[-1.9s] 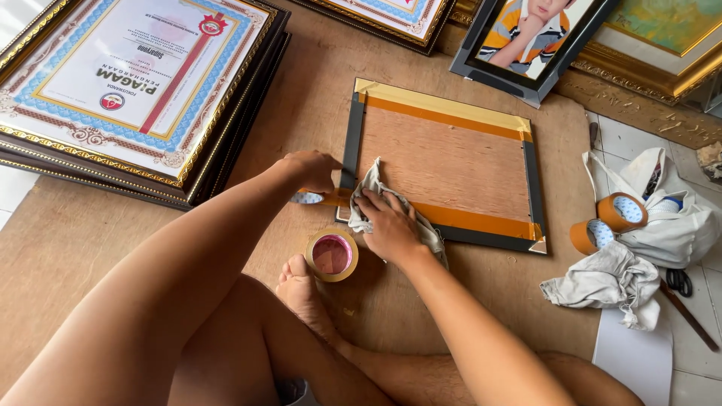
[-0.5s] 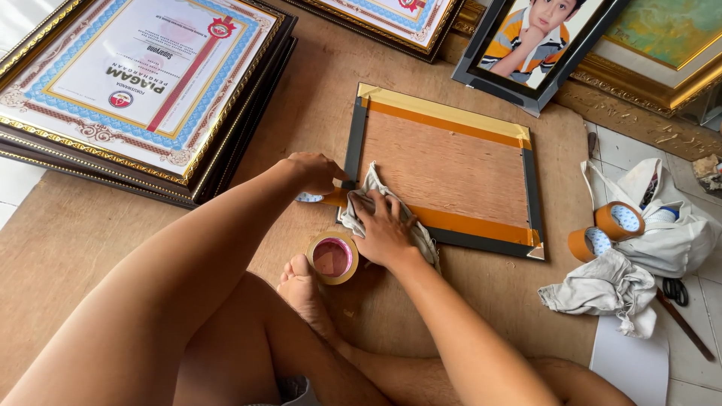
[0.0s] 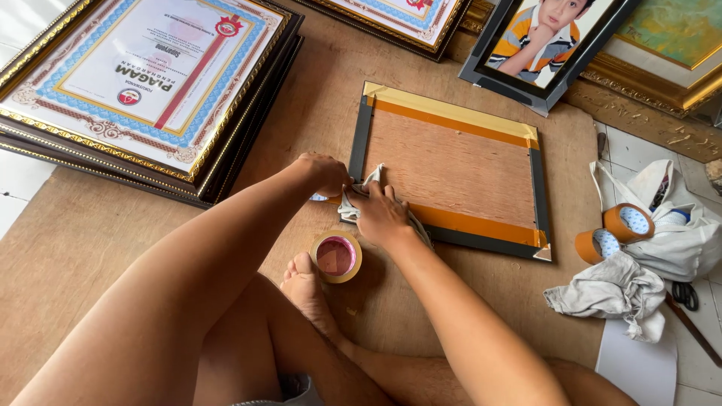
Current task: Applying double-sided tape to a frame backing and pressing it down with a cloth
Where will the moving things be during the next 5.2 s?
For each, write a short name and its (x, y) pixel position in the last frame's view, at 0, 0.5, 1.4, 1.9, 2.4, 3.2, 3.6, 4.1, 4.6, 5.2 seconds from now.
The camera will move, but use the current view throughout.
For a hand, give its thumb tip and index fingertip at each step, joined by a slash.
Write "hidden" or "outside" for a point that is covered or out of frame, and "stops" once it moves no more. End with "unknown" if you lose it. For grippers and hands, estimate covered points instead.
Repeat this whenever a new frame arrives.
face-down picture frame with plywood backing: (449, 170) (449, 170) (449, 170) (449, 170) (449, 170) (449, 170) (449, 170) (449, 170) (462, 172) (465, 169)
small off-white rag: (372, 203) (375, 206) (503, 245) (392, 208) (387, 208) (440, 233) (512, 259) (537, 258) stops
nearly used-up brown tape roll: (319, 195) (323, 196) (319, 194) (324, 196) hidden hidden (323, 197) (334, 208) (347, 210) (347, 210)
small cutter blade: hidden hidden (428, 297) (428, 297) (428, 297) (428, 297) (428, 297) (428, 297) (428, 288) (378, 203)
left hand: (333, 183)/(350, 184) (339, 185)/(342, 183) (336, 197)/(353, 187) (335, 195)/(355, 188) (336, 193)/(351, 192) (344, 191)/(348, 186) (335, 194)/(352, 184) (365, 196)/(358, 190) (371, 202)/(369, 184) (365, 200)/(367, 199)
right hand: (363, 218)/(346, 201) (355, 220)/(346, 200) (495, 256)/(492, 227) (377, 231)/(358, 198) (376, 228)/(346, 205) (432, 242)/(426, 220) (527, 260)/(529, 232) (482, 254)/(484, 240) (433, 295)/(432, 285) (374, 208)/(381, 206)

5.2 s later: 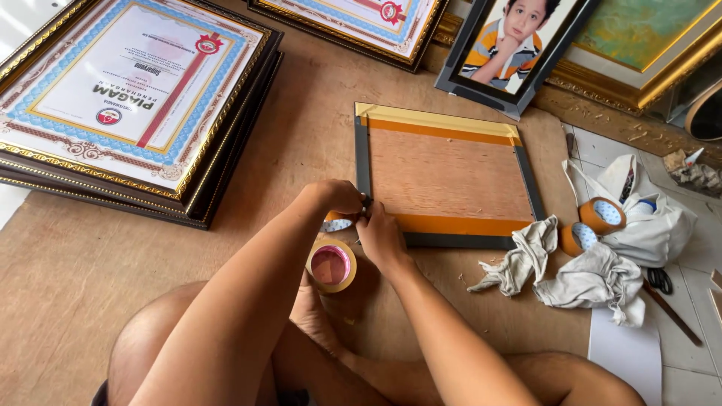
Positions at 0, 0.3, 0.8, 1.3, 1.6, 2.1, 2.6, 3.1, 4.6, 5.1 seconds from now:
face-down picture frame with plywood backing: (448, 174) (448, 174) (448, 174) (448, 174) (448, 174) (448, 174) (447, 171) (443, 162) stops
nearly used-up brown tape roll: (335, 221) (336, 221) (339, 220) (339, 202) (357, 193) (401, 274) (393, 292) stops
yellow double-sided tape roll with pink core: (331, 265) (331, 265) (331, 265) (331, 265) (331, 265) (331, 265) (331, 265) (334, 270) (431, 225) (420, 213)
small cutter blade: (365, 212) (363, 207) (361, 231) (375, 237) (379, 247) (436, 298) stops
left hand: (353, 209)/(354, 209) (352, 217)/(351, 211) (349, 219)/(350, 209) (344, 212)/(357, 187) (365, 207)/(374, 174) (402, 294)/(403, 285) (398, 270)/(392, 232) (327, 268)/(340, 248) (411, 249)/(403, 230) (403, 236)/(393, 221)
right hand: (363, 217)/(368, 214) (360, 212)/(365, 214) (362, 237)/(367, 239) (373, 251)/(378, 245) (381, 256)/(386, 252) (436, 303)/(434, 288) (435, 250)/(455, 229) (459, 241)/(461, 229) (436, 246)/(445, 215) (430, 240)/(436, 214)

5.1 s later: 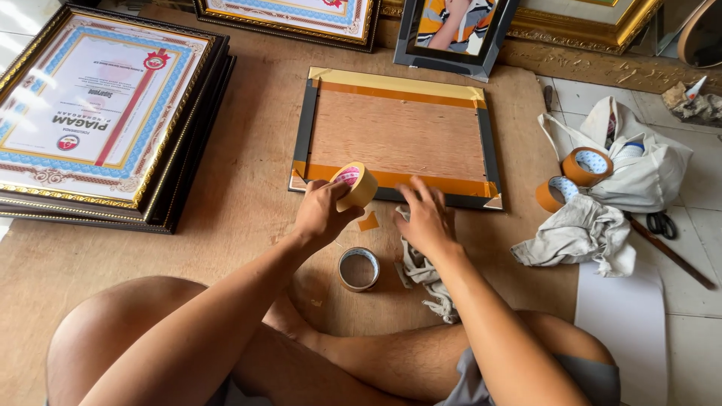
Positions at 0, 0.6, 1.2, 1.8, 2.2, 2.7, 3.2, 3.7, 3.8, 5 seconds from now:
face-down picture frame with plywood backing: (397, 134) (382, 146) stops
yellow double-sided tape roll with pink core: (353, 186) (371, 207) (373, 208) (375, 201) (346, 192) (333, 185) (338, 187) (338, 189) (338, 189) (332, 192)
left hand: (360, 213)/(349, 200) (368, 234)/(363, 220) (369, 237)/(364, 225) (367, 233)/(364, 220) (343, 216)/(344, 189) (317, 206)/(322, 169) (329, 216)/(332, 202) (340, 220)/(331, 204) (344, 220)/(330, 204) (340, 213)/(338, 207)
right hand: (396, 214)/(399, 188) (400, 220)/(398, 207) (392, 223)/(401, 189) (396, 215)/(404, 186) (426, 189)/(431, 173) (487, 198)/(490, 195) (488, 209)/(488, 210) (491, 209)/(492, 210) (491, 209)/(492, 209) (493, 215)/(499, 209)

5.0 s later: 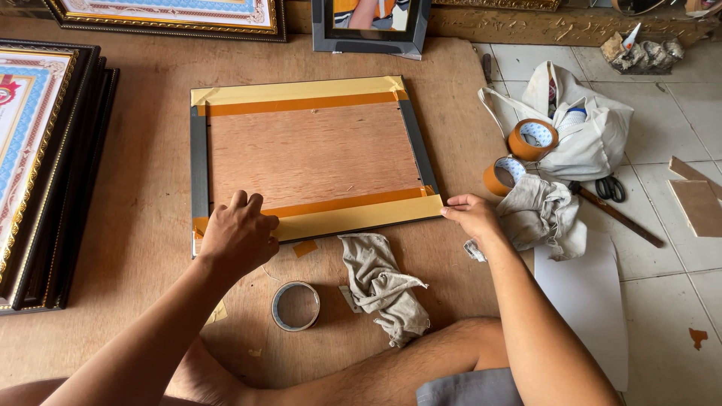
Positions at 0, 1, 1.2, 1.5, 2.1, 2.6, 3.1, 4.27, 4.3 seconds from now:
small off-white rag: (384, 288) (384, 288) (384, 288) (382, 298) (415, 274) (390, 286) (418, 278) (423, 270) (423, 270)
yellow double-sided tape roll with pink core: (243, 231) (242, 233) (234, 235) (230, 235) (227, 238) stops
right hand: (442, 210)/(449, 200) (446, 210)/(444, 203) (415, 209)/(415, 208) (351, 279)/(357, 250) (408, 238)/(407, 218) (368, 265)/(357, 223) (402, 254)/(410, 222) (426, 227)/(429, 200) (426, 227)/(427, 201)

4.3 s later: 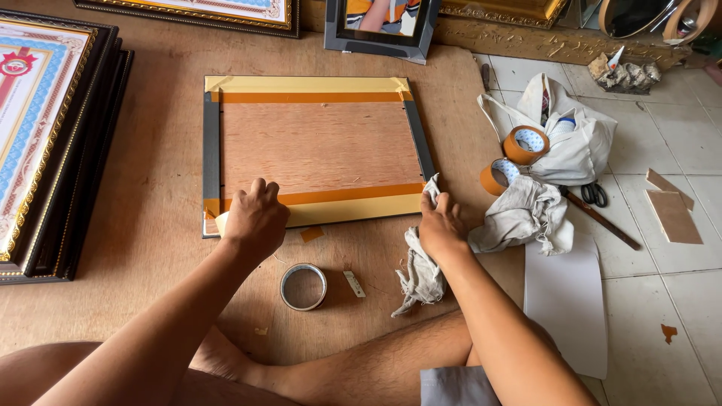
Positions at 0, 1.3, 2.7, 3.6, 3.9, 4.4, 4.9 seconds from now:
small off-white rag: (422, 262) (425, 258) (423, 260) (426, 260) (437, 253) (402, 256) (412, 254)
right hand: (427, 219)/(428, 196) (418, 215)/(425, 199) (425, 213)/(428, 190) (396, 241)/(395, 211) (388, 240)/(385, 208) (338, 248)/(314, 214) (353, 246)/(339, 211)

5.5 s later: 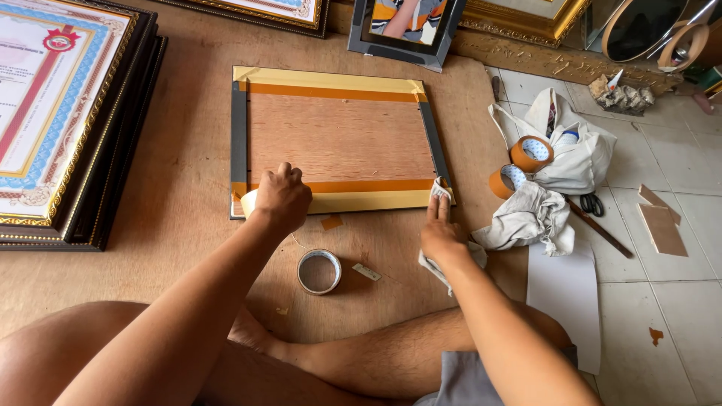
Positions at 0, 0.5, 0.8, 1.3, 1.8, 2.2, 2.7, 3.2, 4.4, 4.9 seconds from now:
face-down picture frame with plywood backing: (337, 138) (337, 138) (337, 138) (337, 138) (337, 138) (337, 138) (337, 138) (337, 138) (355, 138) (351, 137)
small off-white rag: (451, 250) (414, 247) (414, 248) (415, 250) (409, 249) (408, 247) (360, 228) (348, 220) (421, 230) (369, 218)
yellow double-sided tape roll with pink core: (255, 202) (255, 200) (227, 199) (189, 208) (187, 204) (187, 203) (190, 203) (188, 199) (222, 209) (226, 213)
left hand: (295, 204)/(295, 199) (290, 203)/(293, 187) (272, 212)/(253, 178) (218, 210)/(208, 190) (211, 206)/(234, 186) (210, 198)/(231, 184) (210, 196)/(233, 187) (211, 194)/(229, 189) (255, 212)/(263, 204) (244, 208)/(261, 198)
right hand: (435, 234)/(436, 200) (362, 238)/(341, 201) (361, 235)/(342, 200) (365, 240)/(345, 203) (361, 241)/(341, 203) (360, 240)/(327, 211) (310, 228)/(258, 216) (295, 222)/(245, 213) (361, 197)/(360, 189) (300, 225)/(281, 212)

